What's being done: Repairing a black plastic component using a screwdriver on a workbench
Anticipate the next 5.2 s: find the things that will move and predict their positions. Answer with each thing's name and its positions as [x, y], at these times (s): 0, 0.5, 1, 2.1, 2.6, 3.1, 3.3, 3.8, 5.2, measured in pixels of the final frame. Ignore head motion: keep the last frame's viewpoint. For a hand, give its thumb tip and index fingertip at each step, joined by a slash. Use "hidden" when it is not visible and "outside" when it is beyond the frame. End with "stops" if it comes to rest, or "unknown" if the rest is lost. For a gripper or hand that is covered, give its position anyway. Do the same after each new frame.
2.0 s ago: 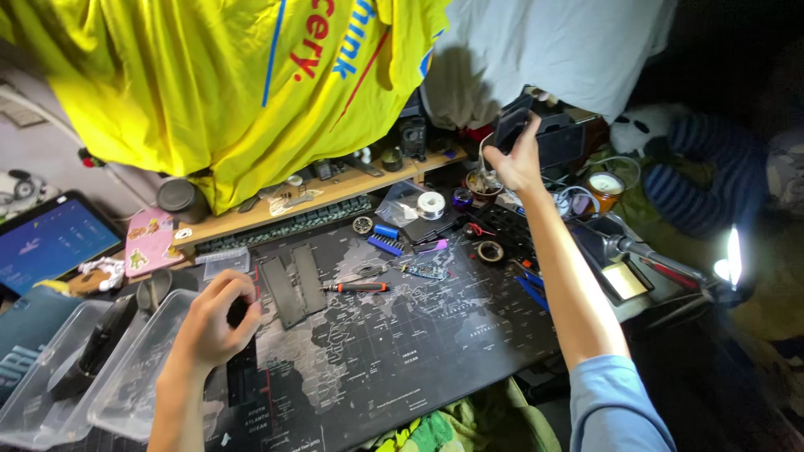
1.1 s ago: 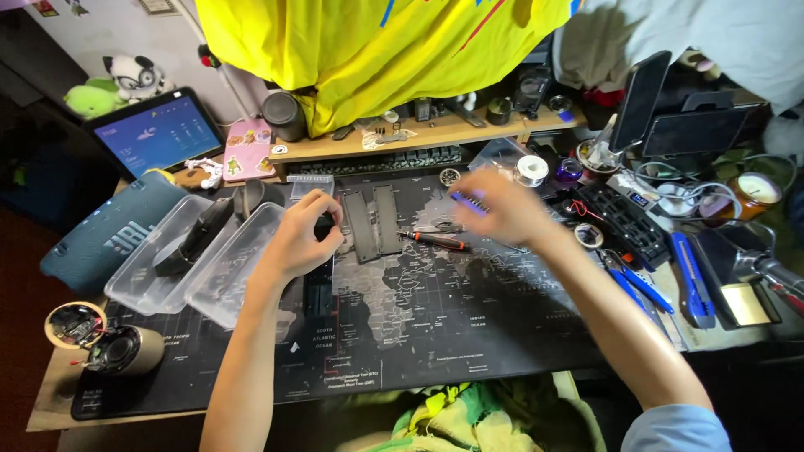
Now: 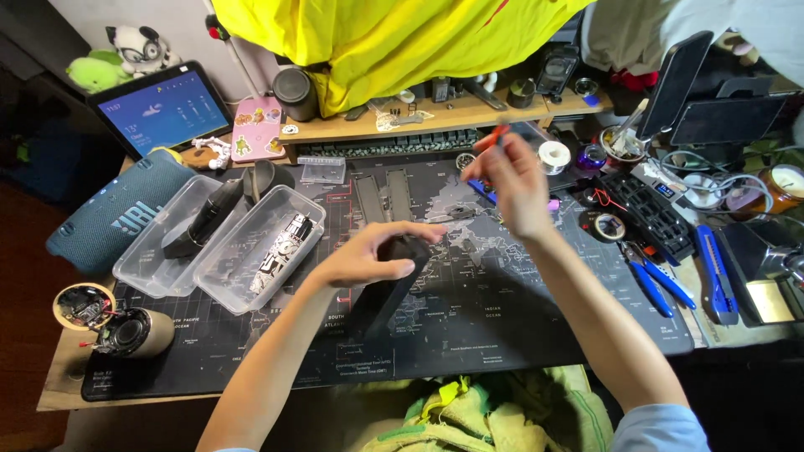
orange and black screwdriver: [498, 141] [442, 212] [506, 144] [443, 222] [443, 221] [443, 220] [441, 220] [443, 221] [436, 227]
black plastic rectangular housing: [389, 282] [400, 296] [405, 262] stops
left hand: [417, 271]/[435, 244] [437, 287]/[449, 248] [411, 277]/[431, 228] [421, 270]/[428, 235] [421, 270]/[430, 236] [419, 270]/[427, 237] stops
right hand: [485, 149]/[474, 150] [443, 217]/[446, 210] [494, 150]/[491, 125] [428, 229]/[439, 197] [429, 228]/[439, 197] [431, 227]/[442, 195] [428, 228]/[437, 195] [428, 230]/[439, 197] [426, 236]/[427, 207]

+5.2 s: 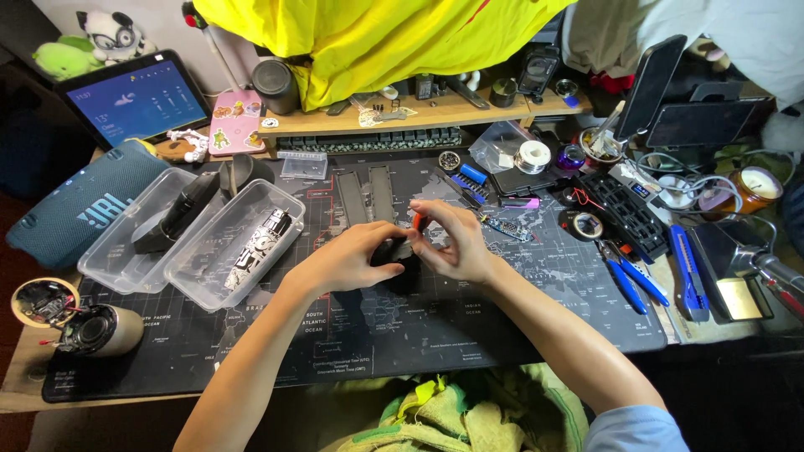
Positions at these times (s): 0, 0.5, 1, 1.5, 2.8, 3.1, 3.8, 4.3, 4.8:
orange and black screwdriver: [418, 225] [414, 227] [416, 225] [415, 225] [462, 190] [477, 169] [460, 169] [416, 236] [553, 141]
black plastic rectangular housing: [392, 257] [393, 258] [394, 258] [394, 258] [377, 261] [373, 260] [373, 260] [380, 259] [502, 108]
left hand: [401, 268]/[407, 239] [400, 269]/[407, 241] [401, 269]/[408, 240] [400, 269]/[404, 243] [415, 246]/[408, 243] [352, 194]/[346, 199] [358, 211]/[358, 209] [363, 208]/[369, 208] [357, 234]/[351, 233]
right hand: [408, 234]/[409, 205] [406, 238]/[404, 211] [409, 239]/[406, 208] [409, 235]/[407, 205] [452, 186]/[486, 145] [481, 155]/[510, 123] [459, 187]/[450, 138] [411, 272]/[410, 247] [522, 135]/[524, 128]

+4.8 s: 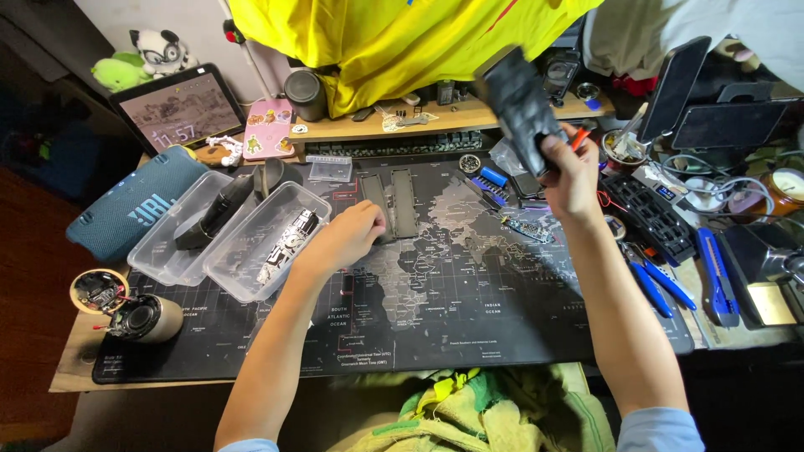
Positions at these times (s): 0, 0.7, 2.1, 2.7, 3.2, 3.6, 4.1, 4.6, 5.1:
orange and black screwdriver: [573, 142] [600, 136] [462, 199] [470, 190] [451, 193] [448, 204] [444, 195] [438, 202] [440, 214]
black plastic rectangular housing: [521, 110] [558, 95] [426, 253] [415, 256] [385, 233] [378, 241] [385, 246] [382, 249] [374, 253]
flat gray plastic strip: [374, 203] [373, 195] [374, 184] stops
left hand: [379, 232]/[373, 231] [364, 231]/[359, 193] [420, 280]/[414, 244] [389, 288]/[390, 251] [385, 219]/[379, 171] [374, 190]/[387, 184] [383, 191]/[388, 189] [385, 195]/[388, 197] [385, 199]/[388, 200]
right hand: [541, 136]/[543, 130] [579, 125]/[577, 133] [453, 204]/[436, 196] [485, 169]/[470, 164] [462, 197]/[468, 188] [458, 201]/[454, 200] [462, 187]/[456, 189] [455, 197]/[448, 197] [444, 219]/[446, 211]

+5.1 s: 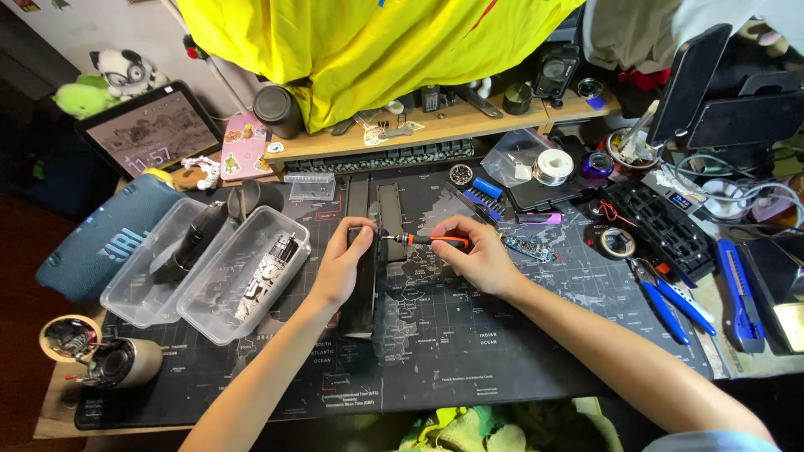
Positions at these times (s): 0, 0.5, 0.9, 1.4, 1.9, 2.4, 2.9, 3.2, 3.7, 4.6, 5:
orange and black screwdriver: [428, 240] [427, 247] [426, 249] [432, 247] [434, 253] [434, 252] [434, 249] [435, 275] [431, 280] stops
black plastic rectangular housing: [361, 282] [365, 293] [363, 294] [364, 293] [366, 297] [365, 298] [366, 295] [364, 324] stops
green and yellow towel: [462, 431] [462, 431] [462, 431] [462, 431] [462, 431] [462, 431] [462, 431] [462, 431] [502, 444] outside outside
left hand: [368, 226]/[372, 225] [368, 239]/[373, 235] [367, 235]/[371, 234] [371, 239]/[373, 235] [376, 247]/[379, 241] [379, 247]/[380, 242] [383, 251]/[375, 241] [399, 283]/[385, 275] outside/[508, 424] outside outside
right hand: [433, 245]/[435, 237] [436, 249]/[435, 244] [434, 252]/[435, 248] [437, 249]/[438, 244] [440, 252]/[438, 259] [440, 252]/[437, 255] [437, 254]/[436, 258] [438, 274]/[438, 276] [433, 281]/[443, 284] [436, 286]/[442, 289] [439, 285]/[443, 285]

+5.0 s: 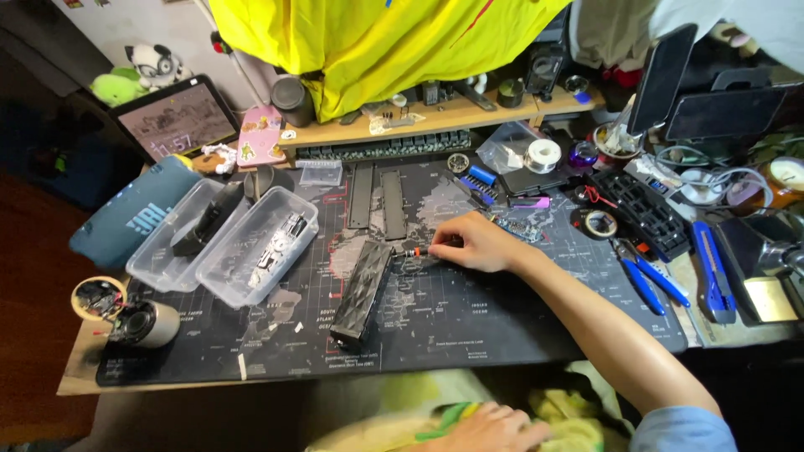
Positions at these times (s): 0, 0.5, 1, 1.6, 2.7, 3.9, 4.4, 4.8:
orange and black screwdriver: [427, 250] [426, 248] [423, 236] [441, 207] [429, 224] [431, 220] stops
black plastic rectangular housing: [362, 291] [361, 292] [360, 286] [380, 246] [367, 254] stops
green and yellow towel: [509, 424] [484, 389] stops
left hand: [533, 444]/[538, 437] [380, 265]/[359, 227] [388, 234]/[378, 233] [396, 207]/[395, 191] [388, 216]/[393, 213] [398, 215]/[401, 211] [393, 215]/[395, 211] [393, 216]/[394, 214]
right hand: [432, 252]/[436, 253] [428, 250]/[431, 251] [425, 235]/[424, 239] [444, 205]/[442, 207] [433, 225]/[429, 226] [430, 227]/[429, 220] [436, 219]/[435, 237] [431, 225]/[434, 220]

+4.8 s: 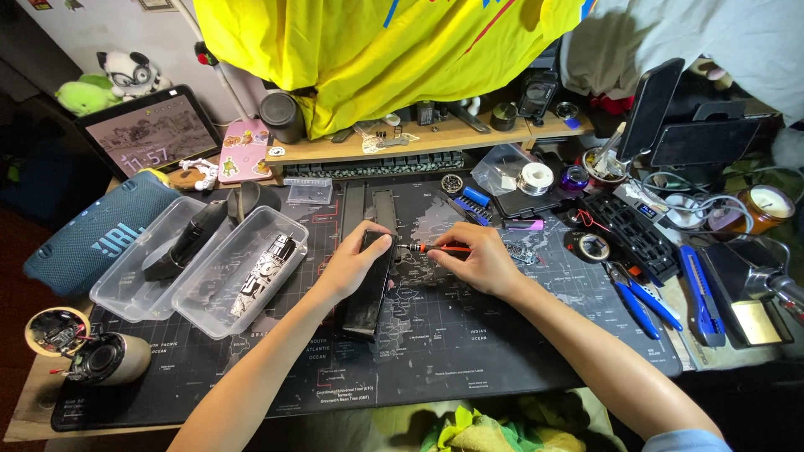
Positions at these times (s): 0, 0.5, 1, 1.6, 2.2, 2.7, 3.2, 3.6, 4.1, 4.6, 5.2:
left hand: [393, 243]/[392, 240] [410, 249]/[405, 243] [395, 244]/[391, 240] [394, 242]/[390, 238] [393, 242]/[390, 238] [395, 243]/[391, 238] stops

